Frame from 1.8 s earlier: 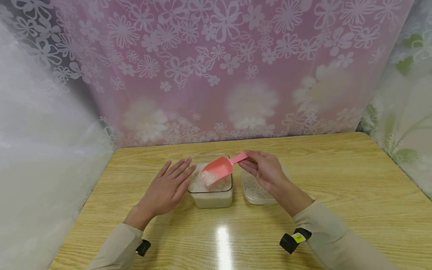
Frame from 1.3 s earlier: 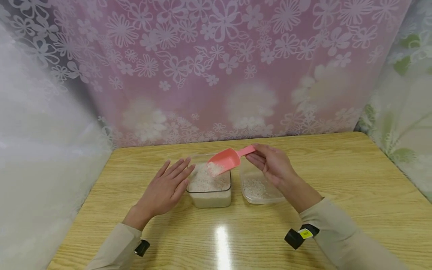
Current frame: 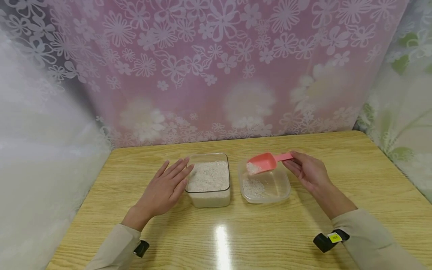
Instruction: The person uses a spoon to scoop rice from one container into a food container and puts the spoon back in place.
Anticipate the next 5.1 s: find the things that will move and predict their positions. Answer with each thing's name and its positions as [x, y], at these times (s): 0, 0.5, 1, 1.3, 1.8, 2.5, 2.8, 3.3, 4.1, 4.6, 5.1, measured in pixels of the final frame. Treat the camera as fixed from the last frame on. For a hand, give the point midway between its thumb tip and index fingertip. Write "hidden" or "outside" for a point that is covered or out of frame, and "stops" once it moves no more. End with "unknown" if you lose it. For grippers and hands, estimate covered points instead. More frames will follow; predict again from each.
pink plastic scoop: [267, 162] [263, 165] [260, 166] [261, 165] [266, 165] [271, 164] [274, 162] [270, 149] [234, 158] [220, 167] [213, 174]
right hand: [294, 152] [289, 153] [286, 153] [287, 152] [290, 149] [295, 149] [298, 146] [300, 136] [260, 139] [244, 148] [235, 155]

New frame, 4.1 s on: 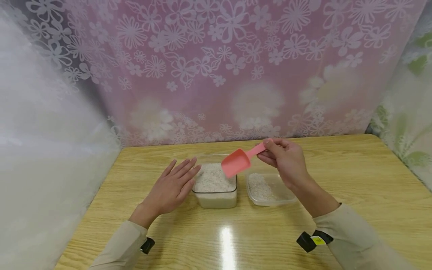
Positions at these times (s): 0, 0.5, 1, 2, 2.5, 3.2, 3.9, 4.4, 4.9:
pink plastic scoop: [242, 160] [228, 168] [221, 175] [217, 178] [219, 176] [225, 173] [229, 167] [242, 158] [265, 159]
right hand: [268, 141] [251, 149] [242, 156] [239, 161] [242, 159] [250, 158] [256, 154] [269, 147] [294, 148]

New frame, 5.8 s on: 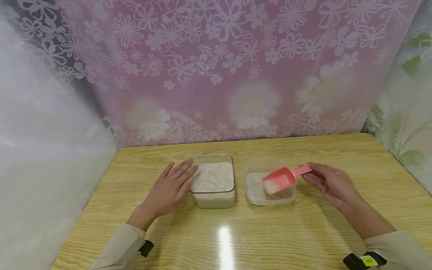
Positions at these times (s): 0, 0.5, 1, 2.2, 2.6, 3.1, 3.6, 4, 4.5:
pink plastic scoop: [285, 178] [285, 176] [285, 176] [290, 164] [280, 152] [252, 152] [230, 164] [221, 174] [215, 176]
right hand: [313, 164] [310, 160] [308, 156] [314, 147] [311, 138] [283, 136] [254, 144] [242, 152] [236, 158]

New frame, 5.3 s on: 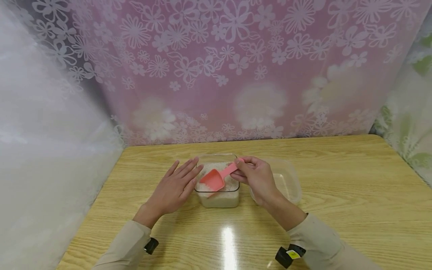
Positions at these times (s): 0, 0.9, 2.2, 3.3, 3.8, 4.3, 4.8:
pink plastic scoop: [217, 178] [226, 170] [285, 160] [310, 176] stops
right hand: [240, 162] [253, 155] [315, 150] [341, 163] [343, 162] [343, 160] [343, 159]

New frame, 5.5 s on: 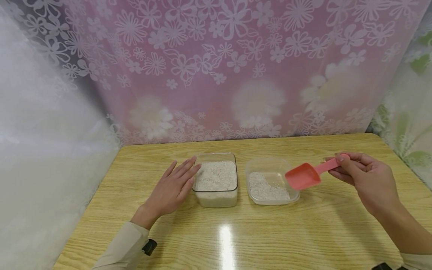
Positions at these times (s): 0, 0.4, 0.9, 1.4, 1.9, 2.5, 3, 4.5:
pink plastic scoop: [310, 174] [307, 166] [292, 159] [266, 157] [242, 158] [230, 160] [223, 166] [215, 173]
right hand: [340, 157] [342, 153] [328, 146] [299, 143] [271, 141] [253, 141] [240, 147] [230, 153]

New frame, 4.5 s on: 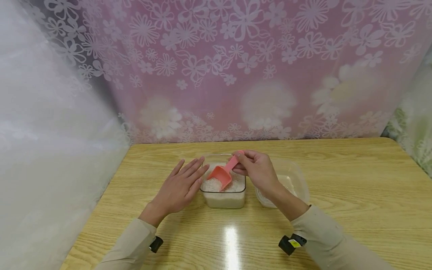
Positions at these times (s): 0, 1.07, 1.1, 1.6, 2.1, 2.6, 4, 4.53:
pink plastic scoop: [223, 174] [229, 173] [229, 173] [232, 169] [237, 163] [251, 158] [301, 164] [302, 164]
right hand: [238, 154] [246, 151] [246, 150] [252, 148] [259, 144] [274, 141] [328, 150] [329, 149]

